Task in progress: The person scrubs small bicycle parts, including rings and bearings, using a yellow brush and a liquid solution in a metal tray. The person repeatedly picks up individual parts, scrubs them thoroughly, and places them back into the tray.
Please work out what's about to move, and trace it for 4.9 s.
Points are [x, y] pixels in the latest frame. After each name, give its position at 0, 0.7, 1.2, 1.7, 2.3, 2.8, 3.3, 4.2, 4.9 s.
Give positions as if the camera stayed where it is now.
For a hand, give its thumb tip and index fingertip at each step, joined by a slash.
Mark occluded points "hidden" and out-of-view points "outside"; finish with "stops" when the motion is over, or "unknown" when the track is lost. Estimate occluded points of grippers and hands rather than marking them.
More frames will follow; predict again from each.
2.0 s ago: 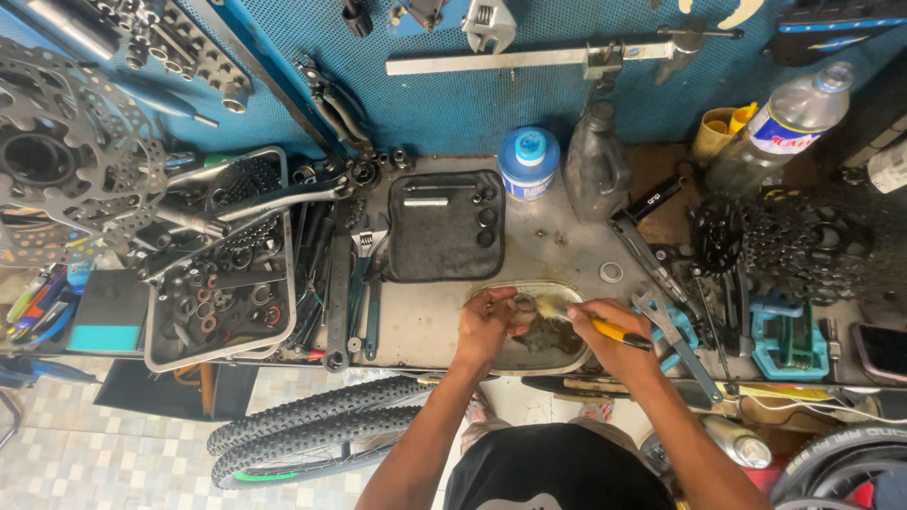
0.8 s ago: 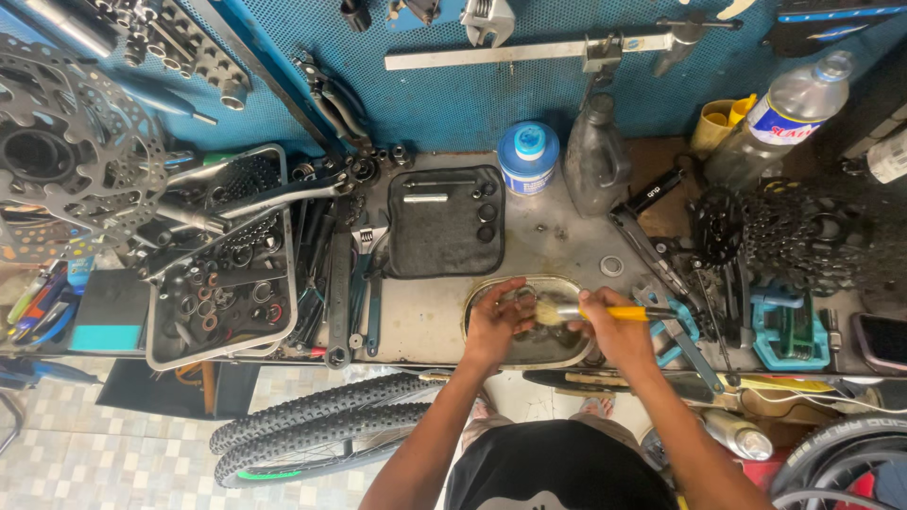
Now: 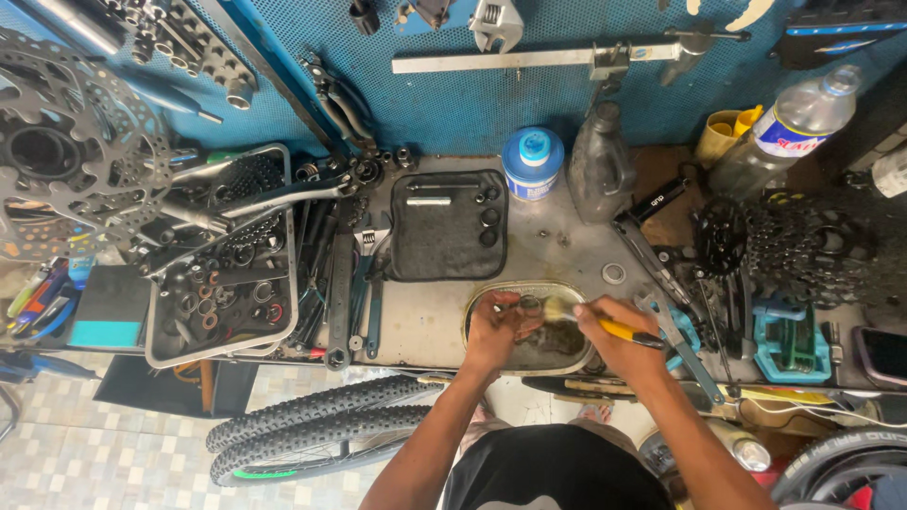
yellow-handled brush: [602, 324] [597, 326] [587, 324] [599, 317] [585, 336] [579, 321] [584, 316] [588, 319] [579, 327]
thin metal ring: [527, 303] [517, 302] [516, 304] [519, 303] [519, 291] [518, 292] [520, 288] [520, 286] [518, 303]
left hand: [518, 313]/[517, 297] [515, 314]/[519, 292] [516, 309]/[515, 302] [517, 305]/[522, 298] [522, 311]/[523, 296] [516, 308]/[519, 291] [518, 297]/[518, 282] [508, 297]/[515, 279] [513, 307]/[521, 305]
right hand: [578, 313]/[585, 316] [580, 325]/[581, 316] [562, 318]/[555, 308] [588, 304]/[578, 308] [569, 356]/[573, 320] [559, 312]/[555, 302] [569, 300]/[563, 300] [567, 316]/[566, 317] [565, 333]/[558, 315]

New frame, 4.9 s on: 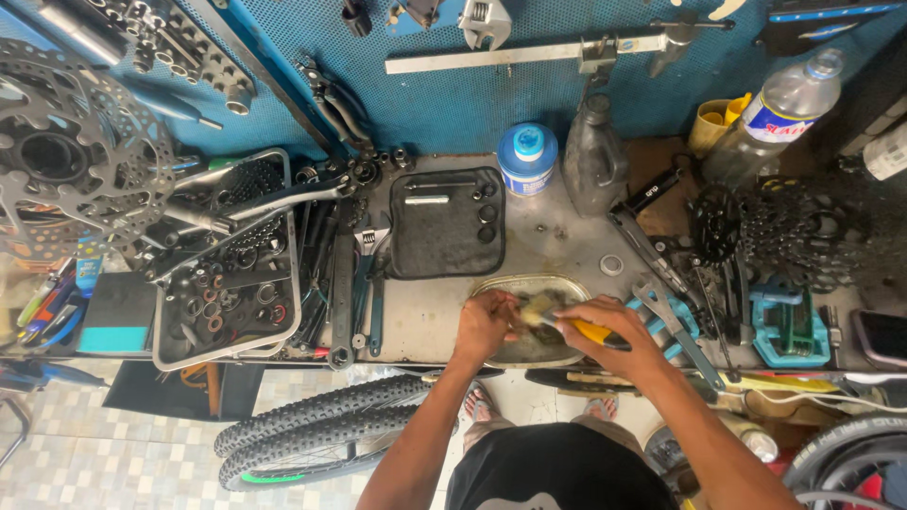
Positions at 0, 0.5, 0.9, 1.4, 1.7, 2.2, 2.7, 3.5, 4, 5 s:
yellow-handled brush: [575, 326] [587, 327] [571, 322] [626, 313] [645, 331] [638, 345] [627, 344] [599, 330] [585, 339] [571, 314]
thin metal ring: [516, 305] [521, 304] [514, 305] [523, 302] hidden hidden hidden [401, 226] stops
larger black ring: hidden hidden hidden hidden hidden hidden hidden hidden [493, 313] [512, 286]
left hand: [511, 309]/[519, 306] [512, 304]/[520, 297] [519, 313]/[522, 299] [528, 298]/[522, 288] [569, 322]/[560, 308] [549, 318]/[544, 304] [403, 233]/[406, 229] [499, 326]/[497, 306] [489, 313]/[486, 303] [509, 301]/[512, 283]
right hand: [562, 332]/[555, 315] [574, 335]/[572, 321] [554, 319]/[551, 310] [605, 303]/[604, 296] [627, 318]/[630, 309] [618, 332]/[622, 323] [608, 334]/[613, 324] [581, 327]/[584, 310] [572, 343]/[573, 322] [555, 303]/[554, 302]

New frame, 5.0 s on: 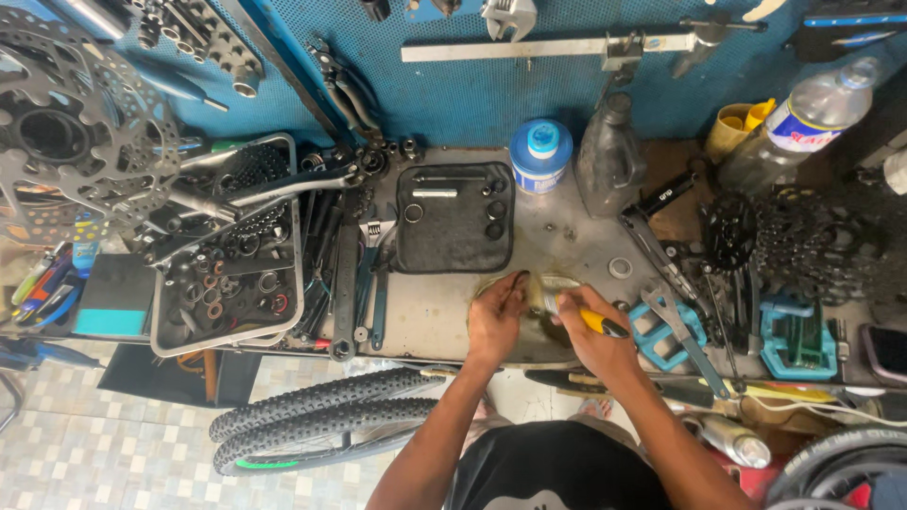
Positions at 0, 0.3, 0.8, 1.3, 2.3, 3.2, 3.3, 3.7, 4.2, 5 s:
yellow-handled brush: [580, 313] [577, 330] [581, 329] [563, 341] [574, 321] [600, 310] [604, 316] [596, 334] [567, 335] [590, 346]
larger black ring: [520, 282] [524, 285] [524, 297] [520, 301] [517, 302] [525, 296] [525, 296] [528, 297] [525, 308] [524, 298]
left hand: [517, 297]/[520, 279] [518, 292]/[523, 274] [513, 297]/[510, 285] [516, 300]/[515, 299] [512, 310]/[522, 297] [522, 302]/[519, 283] [517, 299]/[510, 284] [522, 307]/[524, 281] [521, 309]/[529, 308] [519, 305]/[519, 284]
right hand: [565, 302]/[563, 301] [558, 313]/[554, 318] [564, 330]/[561, 306] [552, 351]/[543, 328] [559, 316]/[561, 307] [593, 298]/[580, 295] [596, 302]/[582, 301] [582, 338]/[588, 326] [548, 337]/[546, 314] [574, 352]/[587, 326]

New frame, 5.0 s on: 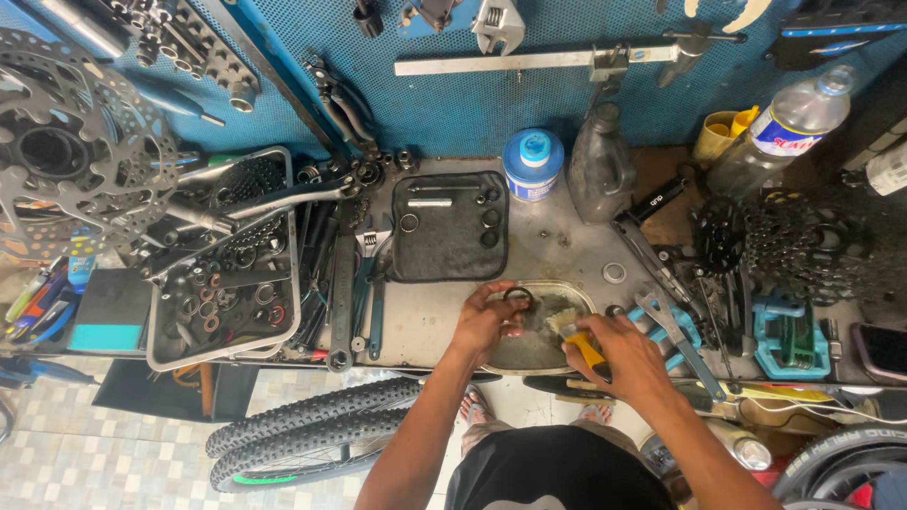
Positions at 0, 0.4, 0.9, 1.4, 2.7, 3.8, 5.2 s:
yellow-handled brush: [582, 344] [559, 334] [553, 322] [584, 337] [593, 320] [593, 317] [578, 322]
left hand: [512, 306]/[512, 286] [519, 311]/[527, 305] [516, 303]/[519, 290] [518, 313]/[526, 296] [508, 301]/[519, 301] [516, 301]/[513, 290] [514, 296]/[518, 298]
right hand: [567, 351]/[580, 325] [539, 330]/[537, 313] [539, 318]/[552, 312] [570, 354]/[573, 323] [576, 320]/[572, 303] [578, 311]/[577, 309] [560, 322]/[555, 306]

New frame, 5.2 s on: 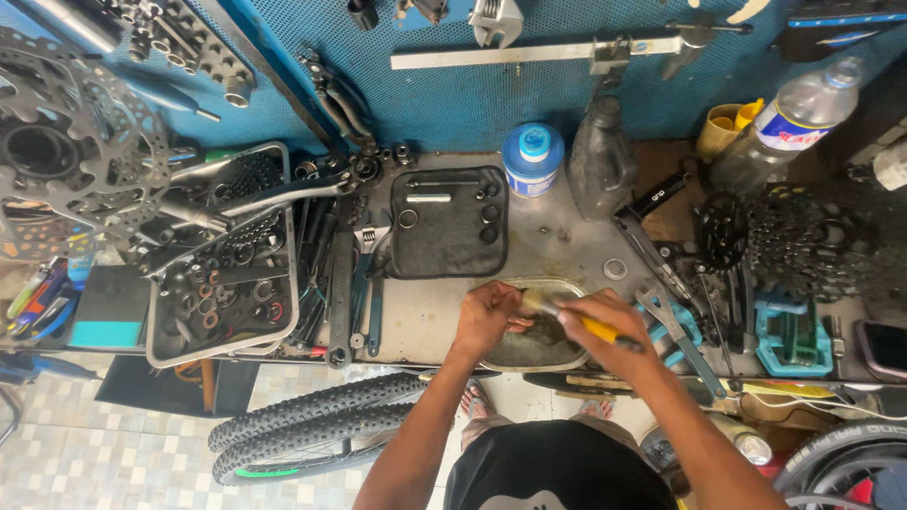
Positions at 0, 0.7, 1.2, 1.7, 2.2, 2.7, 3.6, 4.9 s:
yellow-handled brush: [581, 322] [594, 334] [576, 318] [602, 314] [613, 325] [636, 346] [611, 338] [590, 324]
larger black ring: [516, 297] [516, 293] [517, 298] [516, 288] [524, 298] [510, 283] [450, 222] [450, 222]
left hand: [517, 295]/[521, 296] [525, 289]/[521, 289] [524, 306]/[535, 298] [516, 293]/[525, 283] [522, 288]/[518, 282] [508, 281]/[512, 279] [529, 356]/[538, 310] [519, 304]/[523, 287]
right hand: [563, 322]/[558, 306] [579, 340]/[579, 325] [555, 312]/[553, 297] [585, 298]/[577, 304] [595, 312]/[593, 311] [614, 329]/[617, 325] [589, 327]/[592, 322] [575, 315]/[573, 320]

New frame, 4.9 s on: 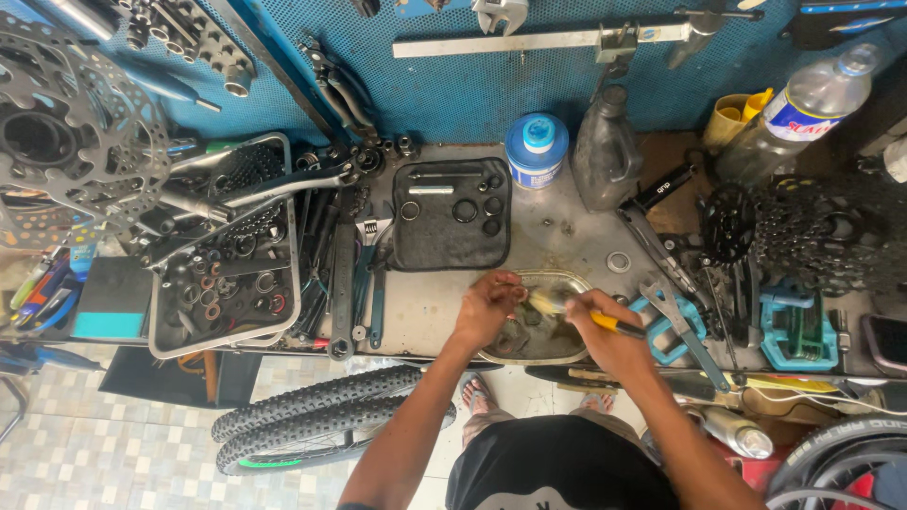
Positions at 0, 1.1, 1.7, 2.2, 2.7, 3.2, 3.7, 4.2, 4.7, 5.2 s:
yellow-handled brush: [588, 316] [576, 326] [569, 344] stops
small round bearing: [519, 293] [508, 307] [485, 348] [485, 348] [485, 348] [485, 348] [485, 348] [485, 348] hidden hidden
left hand: [516, 295]/[521, 279] [518, 318]/[511, 310] [358, 295]/[336, 285] [353, 311]/[333, 299] [301, 336]/[303, 335] [306, 336]/[300, 329] [284, 356]/[272, 352] [308, 351]/[305, 324] [509, 336]/[504, 322] [490, 344]/[485, 328]
right hand: [573, 306]/[570, 311] [564, 330]/[561, 306] [581, 325]/[562, 299] [547, 328]/[533, 303] [549, 329]/[538, 306] [549, 330]/[541, 311] [493, 306]/[486, 288] [502, 314]/[497, 274] [585, 306]/[577, 284] [600, 315]/[597, 290]

